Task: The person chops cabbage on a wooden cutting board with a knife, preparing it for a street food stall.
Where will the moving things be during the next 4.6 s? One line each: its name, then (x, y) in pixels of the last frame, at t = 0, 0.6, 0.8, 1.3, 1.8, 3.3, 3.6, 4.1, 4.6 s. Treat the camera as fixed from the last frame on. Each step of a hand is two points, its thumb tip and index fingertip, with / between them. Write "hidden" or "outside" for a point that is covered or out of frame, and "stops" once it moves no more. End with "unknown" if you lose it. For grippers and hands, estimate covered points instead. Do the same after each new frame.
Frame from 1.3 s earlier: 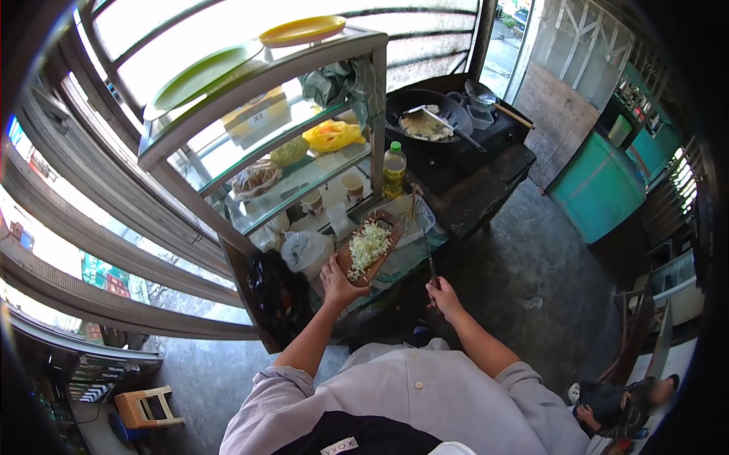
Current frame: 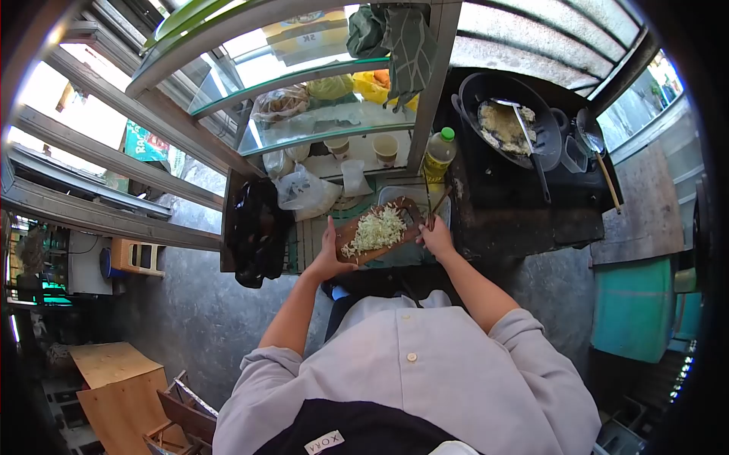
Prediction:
wooden cutting board: (379, 231) (402, 225) (404, 226) (408, 227) (410, 221) (309, 246) (328, 232) stops
kitchen knife with dark handle: (429, 212) (431, 215) (417, 224) (429, 220) (410, 233) (426, 223) (420, 225) (440, 232) (443, 230)
pile of chopped cabbage: (377, 230) (398, 224) (402, 224) (409, 209) (409, 218) stops
left hand: (357, 268)/(326, 216) (361, 229)/(367, 227) (364, 221)/(373, 224) (370, 220)/(380, 224) (378, 216)/(386, 221) (273, 249)/(284, 250) (299, 238)/(300, 240) (347, 263)/(344, 258) (382, 217)/(380, 210)
right hand: (420, 225)/(424, 224) (440, 234)/(446, 234) (437, 239)/(437, 234) (453, 229)/(451, 219) (436, 245)/(430, 230) (451, 244)/(448, 230) (444, 245)/(440, 232) (460, 255)/(458, 242) (464, 254)/(462, 241)

